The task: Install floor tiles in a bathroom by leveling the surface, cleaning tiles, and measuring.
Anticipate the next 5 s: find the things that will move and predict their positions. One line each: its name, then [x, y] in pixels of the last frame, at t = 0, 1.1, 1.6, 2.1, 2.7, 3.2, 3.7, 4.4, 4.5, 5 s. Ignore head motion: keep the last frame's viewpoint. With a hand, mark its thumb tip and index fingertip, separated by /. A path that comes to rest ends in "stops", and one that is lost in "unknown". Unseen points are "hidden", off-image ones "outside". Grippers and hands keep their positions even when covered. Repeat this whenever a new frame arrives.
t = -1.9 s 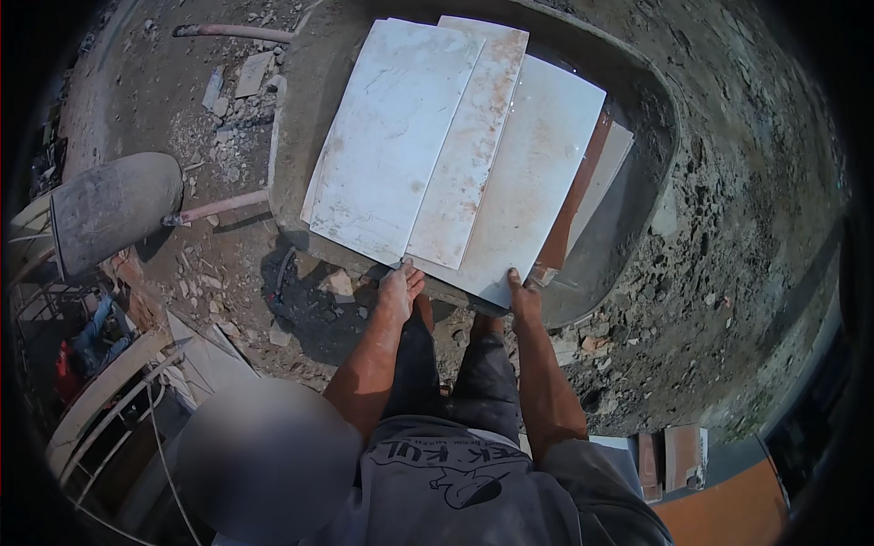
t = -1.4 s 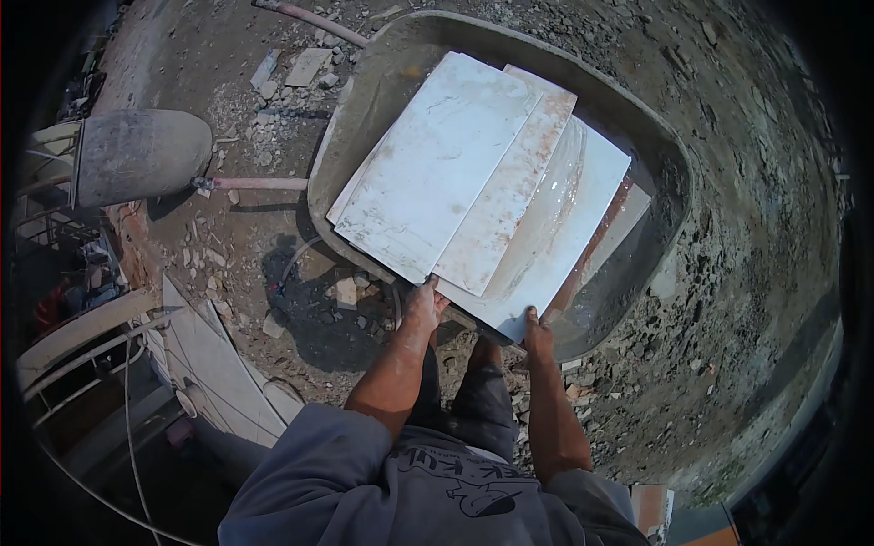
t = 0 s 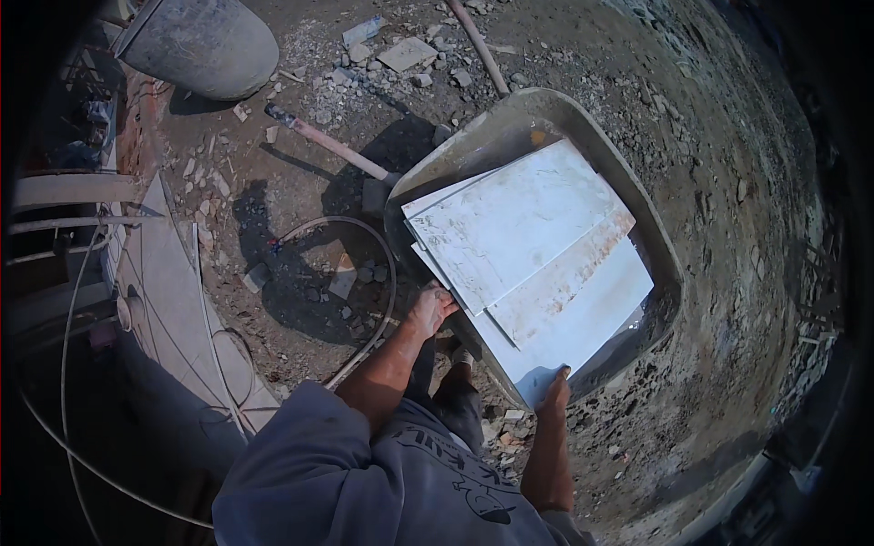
large square white tile: [560, 307] [525, 288] [497, 305] [476, 315] [476, 332] [463, 362] [446, 386] [413, 399] [410, 399] [356, 406]
left hand: [442, 283]/[452, 277] [411, 175]/[429, 175] [392, 200]/[401, 197] [384, 226]/[385, 236] [393, 250]/[377, 253] [364, 305]/[352, 306] [347, 322]/[331, 317] [321, 343]/[308, 332] [316, 346]/[304, 335] [277, 374]/[272, 374]
right hand: [569, 366]/[549, 374] [557, 369]/[538, 377] [536, 396]/[523, 401] [517, 409]/[502, 416] [521, 422]/[506, 431] [533, 437]/[523, 446] [514, 463]/[504, 469] [473, 482]/[465, 483] [473, 482]/[466, 482] [465, 480]/[463, 479]

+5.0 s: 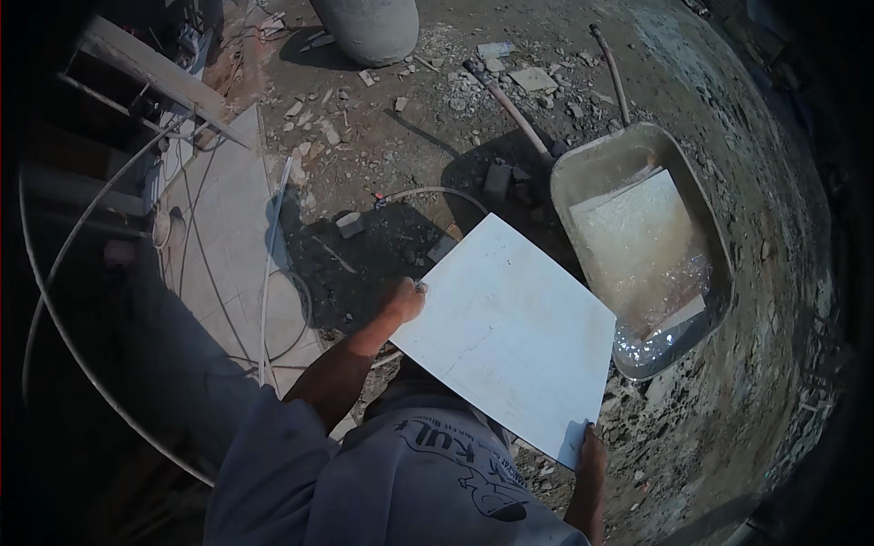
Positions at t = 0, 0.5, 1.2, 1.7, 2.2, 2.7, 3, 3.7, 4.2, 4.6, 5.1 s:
large square white tile: [508, 332] [436, 295] [318, 164] [300, 90] [277, 65] [252, 51] [245, 47] [230, 30] [216, 27] [202, 27] [174, 45]
left hand: [425, 286]/[408, 291] [347, 293]/[338, 300] [264, 212]/[257, 233] [262, 146]/[256, 168] [250, 111]/[246, 127] [227, 95]/[226, 110] [222, 80]/[218, 96] [214, 56]/[212, 68] [203, 50]/[202, 61] [188, 43]/[186, 52] [163, 60]/[162, 69]
right hand: [594, 422]/[581, 431] [563, 339]/[562, 354] [417, 131]/[435, 138] [361, 45]/[379, 45] [315, 22]/[330, 18] [278, 13]/[289, 11] [274, 13]/[285, 11] [248, 1]/outside outside outside [191, 18]/[197, 13]

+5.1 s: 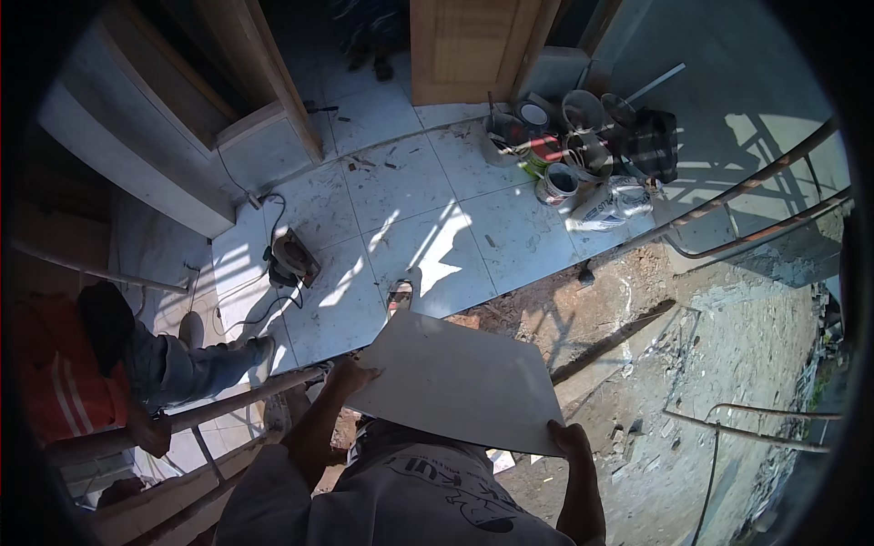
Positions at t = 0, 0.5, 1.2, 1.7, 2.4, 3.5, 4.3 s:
large square white tile: [457, 379] [405, 203] [370, 112] [338, 55] [317, 20] outside outside
left hand: [380, 374]/[354, 368] [330, 202]/[310, 215] [324, 163]/[317, 188] [320, 94]/[317, 102] [290, 45]/[286, 57] outside/[274, 7] outside
right hand: [551, 425]/[557, 439] [508, 235]/[528, 255] [420, 70]/[429, 73] [361, 23]/[365, 25] outside outside outside

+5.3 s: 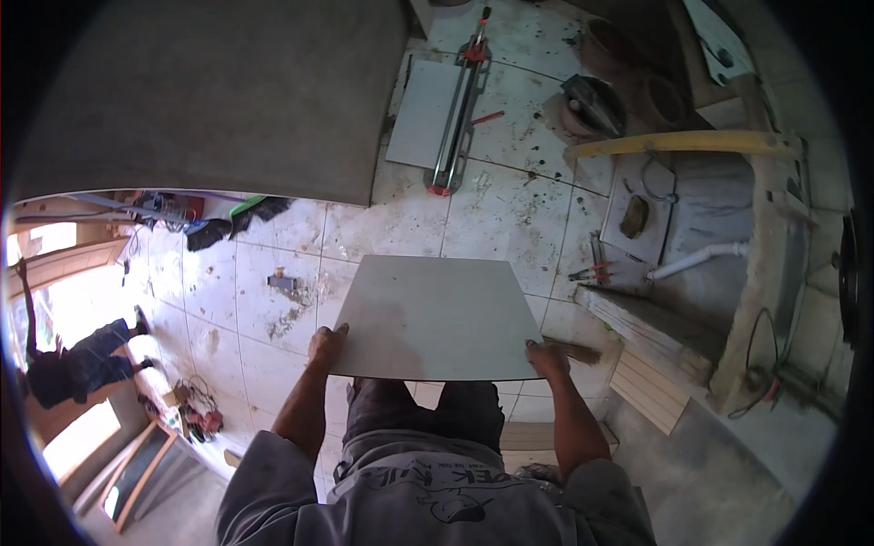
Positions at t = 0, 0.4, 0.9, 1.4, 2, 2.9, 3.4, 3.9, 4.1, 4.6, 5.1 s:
large square white tile: [436, 315] [446, 315] [430, 301] [430, 286] [440, 280] [440, 270] [441, 268] [450, 270] stops
left hand: [345, 327]/[328, 338] [363, 344]/[356, 355] [353, 329]/[351, 344] [352, 309]/[354, 321] [371, 310]/[372, 320] [388, 306]/[382, 311] [390, 306]/[382, 312] [393, 305]/[393, 306] [366, 315]/[365, 322] [386, 297]/[377, 286] [602, 111]/[585, 102]
right hand: [530, 344]/[537, 361] [533, 325]/[549, 336] [511, 313]/[528, 323] [516, 306]/[522, 316] [519, 303]/[523, 311] [503, 309]/[508, 311] [506, 307]/[509, 311] [503, 313]/[510, 312] [523, 342]/[529, 341] [559, 349]/[563, 348] [618, 164]/[618, 163]

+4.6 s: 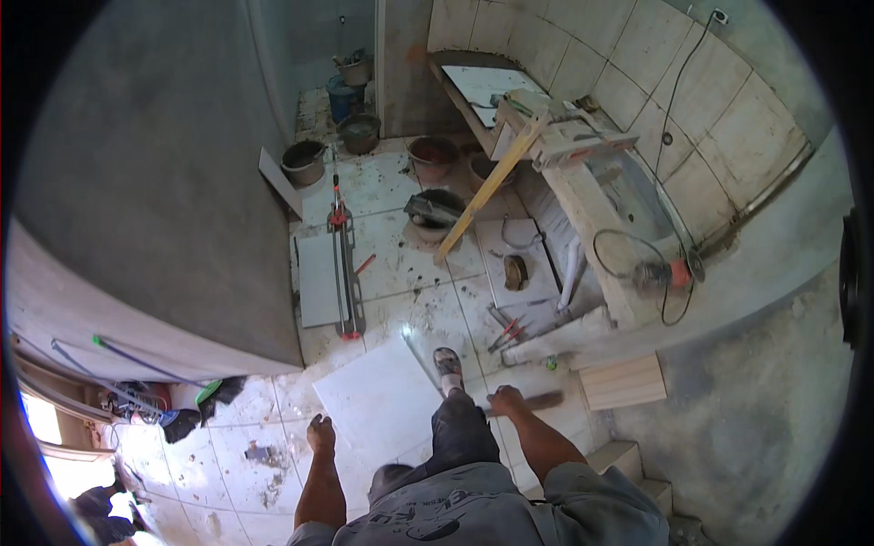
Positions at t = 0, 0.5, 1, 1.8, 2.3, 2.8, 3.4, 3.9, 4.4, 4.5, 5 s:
tape measure: [496, 100] [496, 100] [496, 100] [491, 100] [494, 100] [425, 78] [403, 84] [387, 120] [383, 144] [382, 150] [386, 162]
left hand: [326, 418]/[318, 415] [397, 218]/[389, 218] [321, 234]/[317, 243] [324, 134]/[320, 140] [401, 81]/[396, 88] [430, 80]/[444, 91] [391, 88]/[415, 107] [372, 119]/[400, 145] [363, 144]/[374, 164] [363, 148]/[373, 166] [377, 170]/[377, 173]
right hand: [486, 399]/[492, 398] [435, 244]/[437, 243] [429, 183]/[435, 192] [488, 110]/[503, 109] [490, 108]/[501, 113] [432, 90]/[429, 101] [402, 103]/[398, 104] [384, 142]/[380, 144] [359, 211]/[358, 209] [355, 221]/[355, 219] [342, 222]/[338, 218]

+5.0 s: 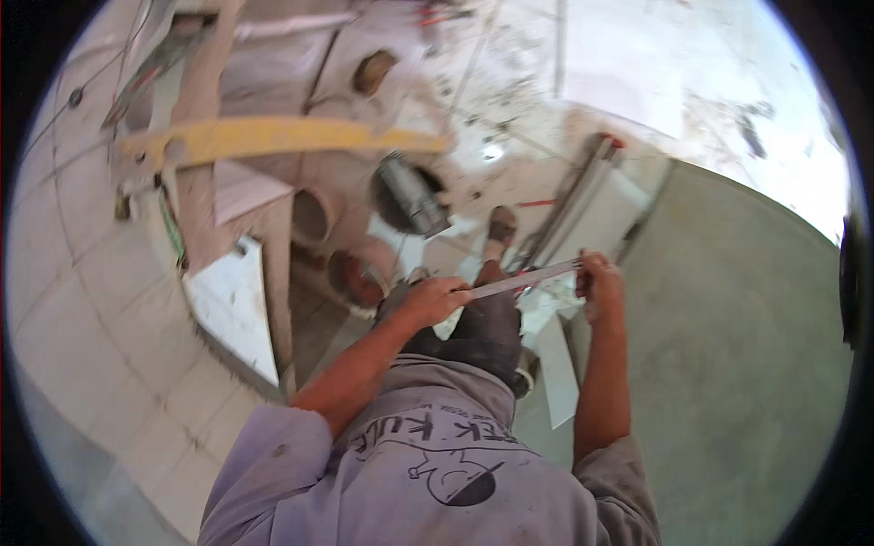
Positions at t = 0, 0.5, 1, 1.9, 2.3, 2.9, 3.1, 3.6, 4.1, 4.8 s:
tape measure: [457, 296] [552, 218] [647, 27] hidden hidden hidden hidden hidden hidden [747, 97]
left hand: [469, 296]/[468, 293] [551, 219]/[550, 206] [634, 59]/[625, 57] outside unknown
right hand: [588, 252]/[587, 264] [664, 316]/[656, 326] [709, 223]/[699, 233] [748, 91]/[736, 100] [734, 3]/[719, 1] outside outside outside outside [675, 29]/[675, 36]

